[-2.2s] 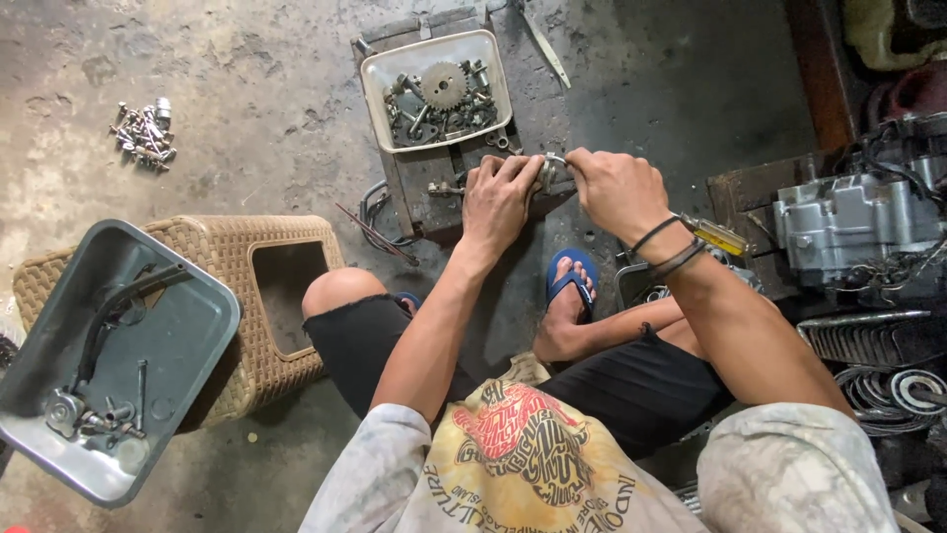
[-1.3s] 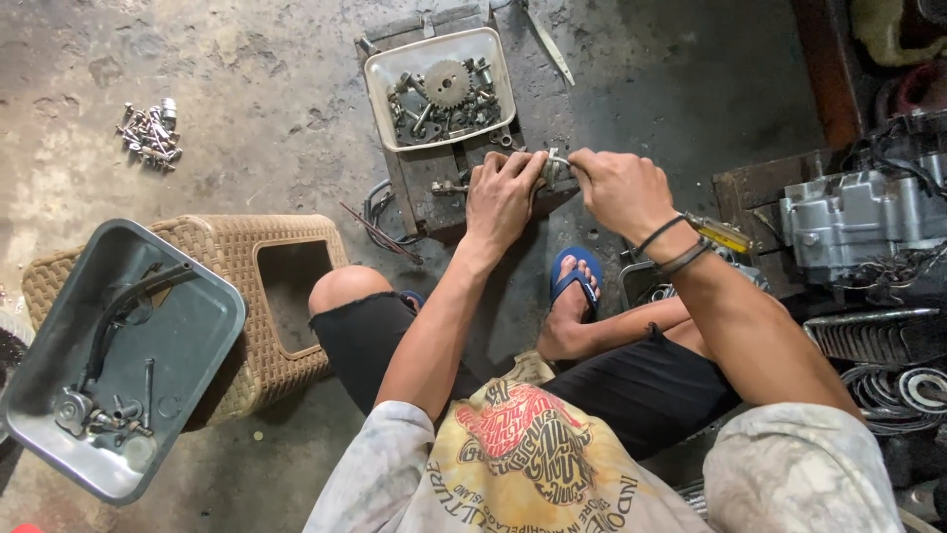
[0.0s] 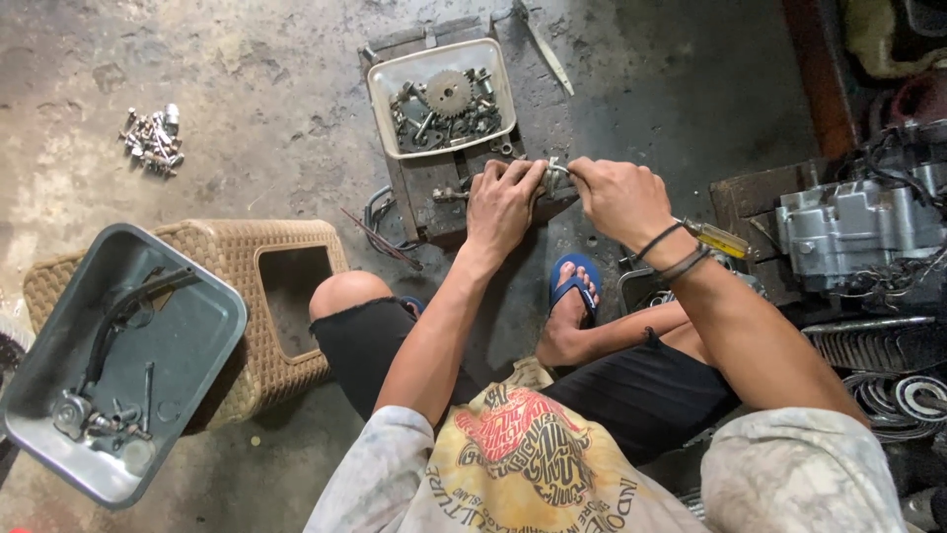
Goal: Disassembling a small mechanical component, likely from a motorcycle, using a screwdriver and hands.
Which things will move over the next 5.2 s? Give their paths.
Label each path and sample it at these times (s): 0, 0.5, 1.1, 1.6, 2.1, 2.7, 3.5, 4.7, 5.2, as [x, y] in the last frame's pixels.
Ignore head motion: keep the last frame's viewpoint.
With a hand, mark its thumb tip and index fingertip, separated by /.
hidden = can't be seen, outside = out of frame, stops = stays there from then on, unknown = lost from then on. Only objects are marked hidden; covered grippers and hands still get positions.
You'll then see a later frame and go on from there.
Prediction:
yellow-handled screwdriver: [679, 222] [680, 227] [697, 211] [650, 246] [595, 259] [637, 279] [653, 281] stops
small metal shaft assembly: [545, 178] [546, 179] [540, 179] [544, 205] [523, 196] [551, 187] stops
left hand: [542, 189]/[544, 166] [540, 191]/[543, 168] [542, 196]/[533, 169] [550, 219]/[534, 196] [523, 214]/[514, 188] [547, 196]/[549, 166] stops
right hand: [581, 176]/[578, 176] [581, 176]/[576, 173] [630, 142]/[626, 135] [574, 216]/[574, 217] [557, 193]/[549, 208] [588, 217]/[579, 198] [585, 215]/[571, 201] stops

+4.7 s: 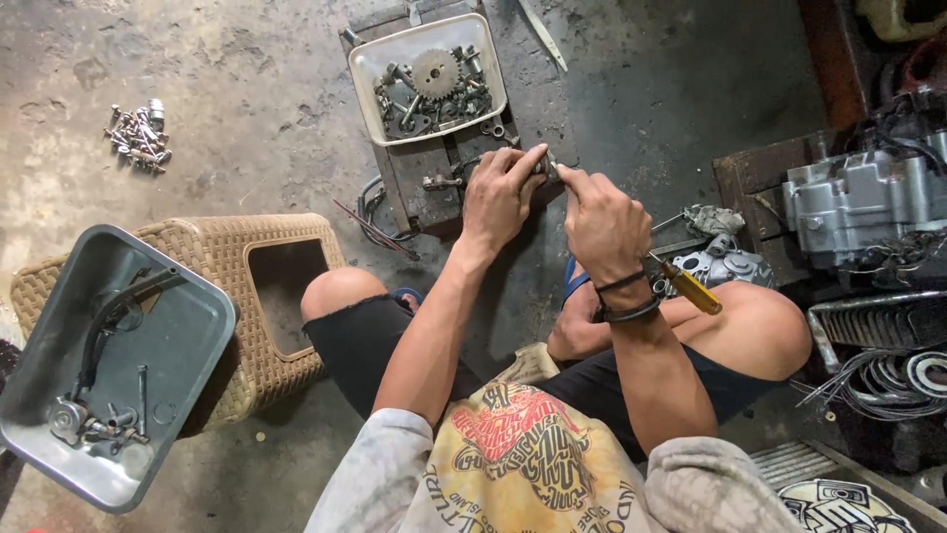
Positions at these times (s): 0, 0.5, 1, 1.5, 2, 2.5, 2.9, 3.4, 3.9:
right hand: [576, 188]/[562, 174] [576, 196]/[563, 181] [575, 196]/[561, 182] [575, 192]/[561, 178] [574, 194]/[560, 180] [575, 194]/[560, 178] [575, 196]/[562, 180] [574, 183]/[559, 170] [571, 204]/[557, 193]

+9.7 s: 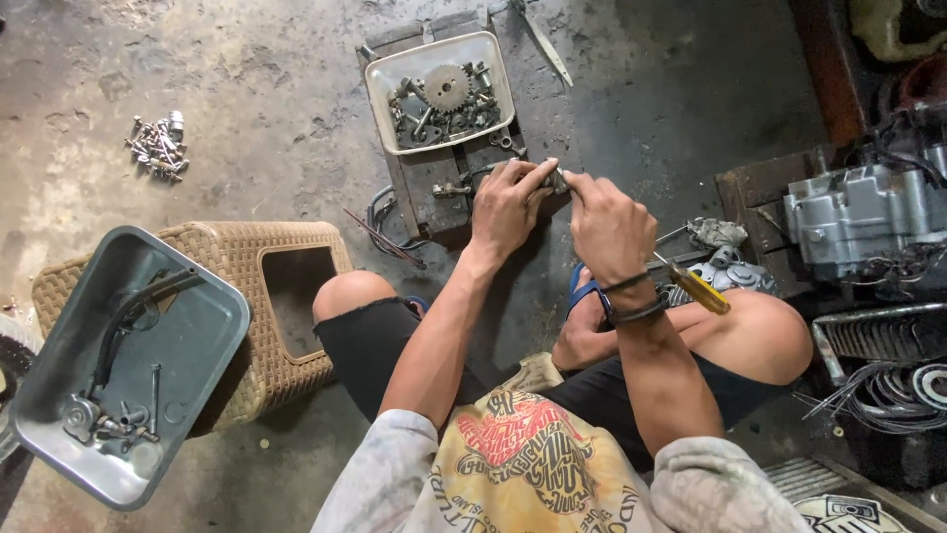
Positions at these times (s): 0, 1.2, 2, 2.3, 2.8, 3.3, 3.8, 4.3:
yellow-handled screwdriver: [657, 256] [629, 258] [630, 252] [636, 260] [639, 262] [640, 262] [663, 223] [652, 173]
small metal shaft assembly: [549, 181] [545, 174] [549, 177] [545, 180] [546, 180] [544, 180] [545, 181] [498, 187]
left hand: [547, 190]/[555, 163] [547, 194]/[547, 160] [551, 191]/[540, 160] [549, 195]/[539, 163] [551, 194]/[541, 163] [552, 193]/[542, 163] [552, 194]/[552, 161] [498, 206]/[493, 170]
right hand: [582, 192]/[570, 182] [578, 198]/[571, 190] [583, 184]/[575, 175] [578, 188]/[568, 182] [577, 191]/[568, 182] [568, 194]/[562, 189] [610, 150]/[605, 134] [544, 168]/[541, 158]

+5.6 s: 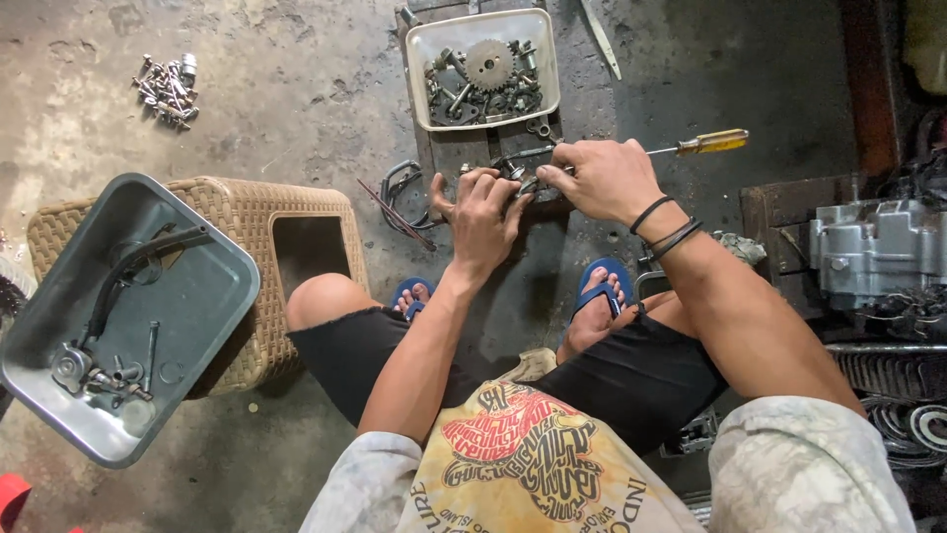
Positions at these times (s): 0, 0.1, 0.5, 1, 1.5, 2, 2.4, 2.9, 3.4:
yellow-handled screwdriver: [654, 151] [653, 150] [651, 152] [656, 150] [672, 136] stops

